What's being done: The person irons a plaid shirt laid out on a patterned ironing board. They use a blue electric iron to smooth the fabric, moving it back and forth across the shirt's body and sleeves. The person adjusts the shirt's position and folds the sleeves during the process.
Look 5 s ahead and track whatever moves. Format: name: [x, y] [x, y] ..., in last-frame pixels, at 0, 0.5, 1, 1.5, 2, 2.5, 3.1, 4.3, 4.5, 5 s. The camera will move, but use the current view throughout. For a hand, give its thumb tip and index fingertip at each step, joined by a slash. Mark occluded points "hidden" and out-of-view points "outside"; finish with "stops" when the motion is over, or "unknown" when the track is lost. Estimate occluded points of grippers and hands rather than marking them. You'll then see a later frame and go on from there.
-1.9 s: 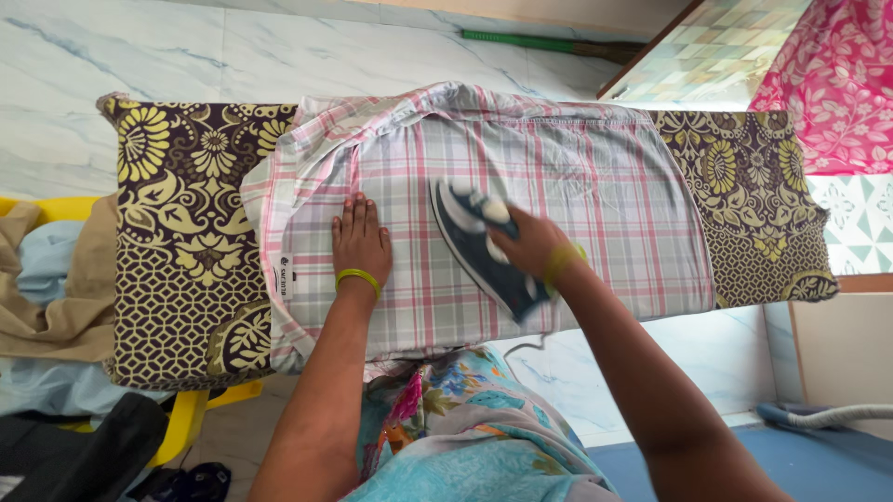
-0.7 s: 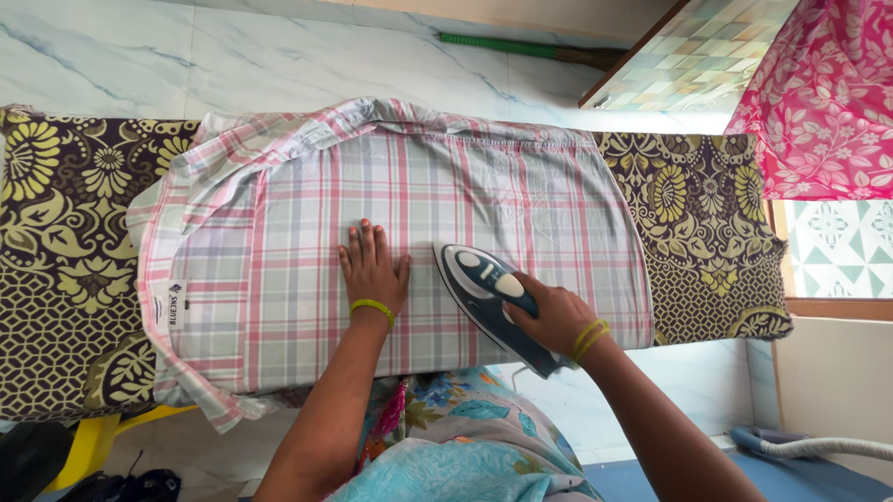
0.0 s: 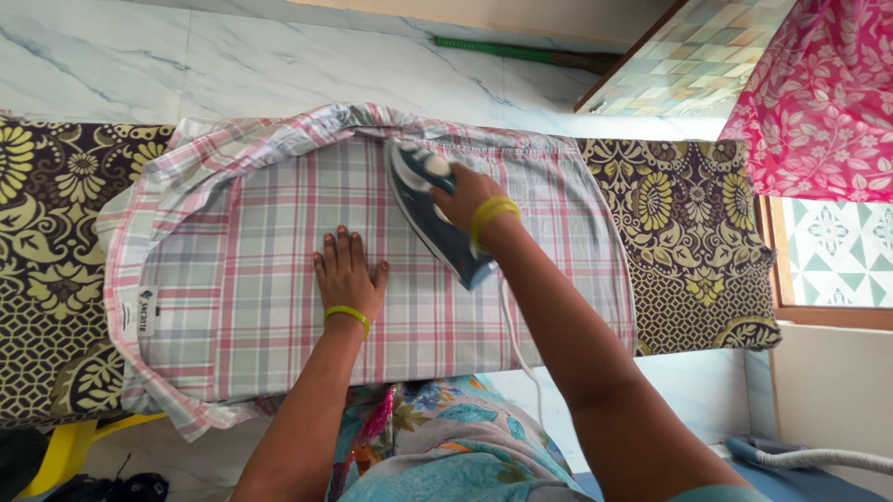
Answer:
blue electric iron: [438, 209] [517, 282] [520, 244] [551, 273] [579, 294] [611, 260] [605, 274] [420, 182] [428, 182] [536, 194]
left hand: [381, 264]/[351, 234] [409, 260]/[392, 233] [411, 251]/[396, 236] [441, 239]/[433, 224] [477, 178]/[472, 173] [565, 148]/[565, 149] [569, 140]/[569, 141] [353, 254]/[318, 222] [330, 256]/[302, 225] [264, 268]/[228, 243]
right hand: [431, 191]/[446, 172] [524, 278]/[526, 252] [521, 232]/[528, 209] [558, 268]/[562, 241] [584, 289]/[599, 283] [618, 249]/[634, 248] [610, 274]/[617, 271] [408, 174]/[414, 147] [420, 171]/[425, 149] [546, 186]/[552, 159]

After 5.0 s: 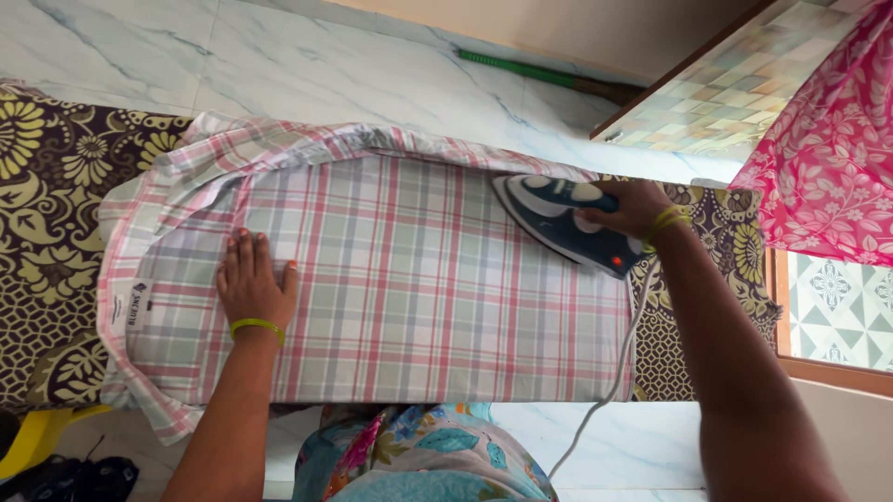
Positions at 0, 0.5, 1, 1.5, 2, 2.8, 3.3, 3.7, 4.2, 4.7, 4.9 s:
blue electric iron: [569, 223] [366, 185] [603, 230] [521, 209] [504, 220] [625, 295] [613, 277] [602, 257] [387, 181] [486, 196] [477, 192]
right hand: [581, 217]/[588, 191] [352, 168]/[355, 137] [613, 216]/[621, 194] [524, 192]/[530, 170] [502, 194]/[518, 177] [642, 272]/[647, 273] [635, 248]/[644, 258] [612, 241]/[623, 232] [376, 166]/[388, 142] [486, 181]/[498, 167] [476, 174]/[489, 159]

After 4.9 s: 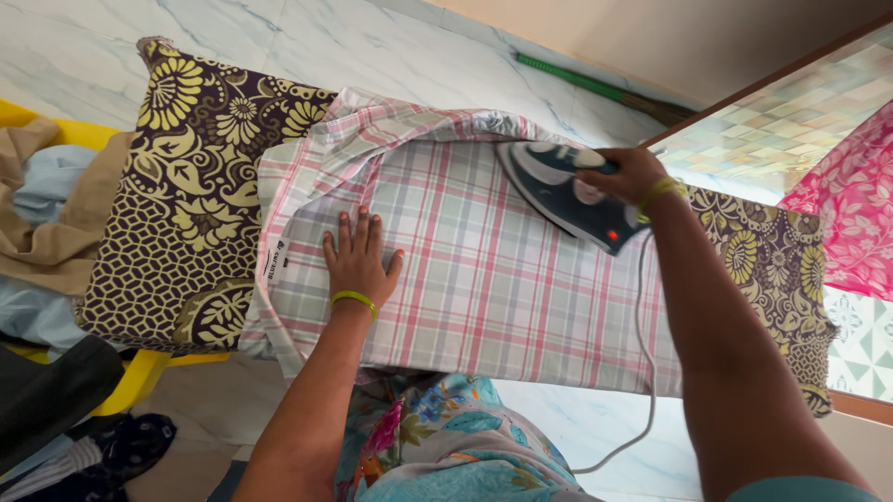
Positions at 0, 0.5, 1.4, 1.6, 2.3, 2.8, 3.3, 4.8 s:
blue electric iron: [573, 194] [452, 198] [448, 206] [443, 276] [517, 213] [547, 347] [575, 251] [650, 274]
left hand: [398, 251]/[374, 214] [379, 242]/[360, 213] [352, 240]/[349, 220] [332, 230]/[347, 219] [425, 250]/[403, 213] [439, 256]/[429, 223] [478, 279]/[468, 240] [518, 313]/[509, 276]
right hand: [579, 177]/[588, 164] [443, 192]/[453, 169] [437, 174]/[454, 168] [436, 279]/[447, 247] [518, 180]/[533, 180] [551, 348]/[562, 325] [580, 226]/[591, 225] [658, 253]/[667, 250]

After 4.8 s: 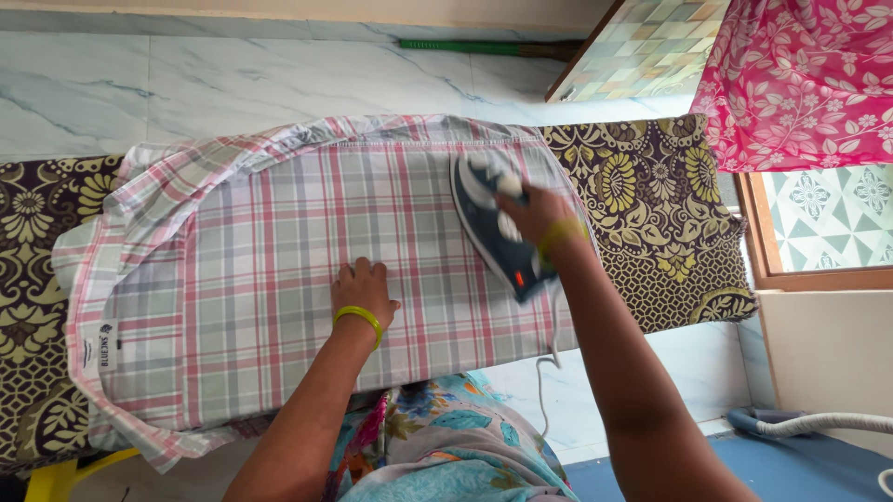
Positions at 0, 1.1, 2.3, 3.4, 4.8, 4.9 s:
blue electric iron: [502, 223] [557, 263] [593, 334] [683, 157] [695, 196] [695, 196]
left hand: [397, 305]/[378, 272] [425, 289]/[413, 250] [235, 316]/[195, 303] [237, 312]/[188, 292] [88, 298]/[40, 299] [93, 294]/[56, 297]
right hand: [497, 200]/[514, 192] [573, 233]/[587, 243] [607, 318]/[620, 319] [688, 182]/[714, 163] [384, 319]/[375, 297] [342, 319]/[331, 298]

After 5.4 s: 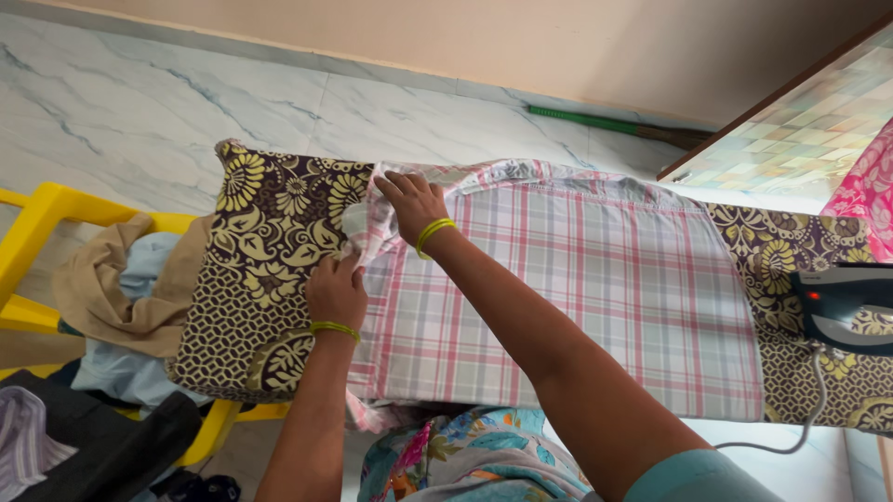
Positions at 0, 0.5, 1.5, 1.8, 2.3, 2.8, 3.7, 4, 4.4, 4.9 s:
pink and grey plaid shirt: [547, 293] [551, 298] [579, 293] [581, 292] [564, 286] [561, 287] [560, 277] [587, 287] [563, 304] [574, 295]
left hand: [359, 273]/[354, 256] [402, 248]/[397, 238] [415, 318]/[408, 290] [409, 283]/[383, 273] [383, 301]/[375, 290] [382, 306]/[376, 292] [385, 293]/[349, 269] [373, 285]/[338, 259] [376, 326]/[357, 294] [482, 286]/[467, 261]
right hand: [400, 203]/[377, 178] [416, 244]/[406, 238] [780, 383]/[777, 372] [775, 343]/[788, 333] [718, 221]/[717, 205] [754, 206]/[754, 208] [736, 324]/[750, 330] [802, 303]/[808, 306] [783, 373]/[785, 379] [747, 284]/[758, 275]

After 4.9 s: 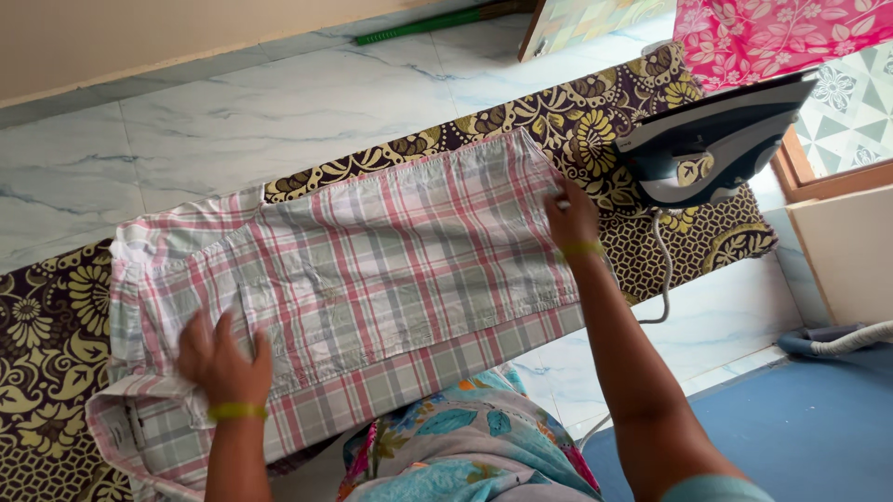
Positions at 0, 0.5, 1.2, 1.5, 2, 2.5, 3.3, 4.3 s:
pink and grey plaid shirt: [356, 300] [353, 292] [362, 305] [364, 298] [350, 296] [350, 296] [377, 290] [390, 288]
left hand: [261, 334]/[232, 316] [274, 213]/[271, 197] [254, 203]/[257, 205] [257, 201]/[254, 205] [280, 271]/[253, 251] [361, 302]/[335, 268] [136, 397]/[106, 369] [153, 312]/[128, 288]
right hand: [545, 195]/[555, 179] [513, 121]/[523, 123] [514, 116]/[523, 125] [517, 113]/[528, 124] [394, 222]/[392, 187] [435, 279]/[442, 236] [502, 244]/[523, 211] [514, 245]/[536, 215]

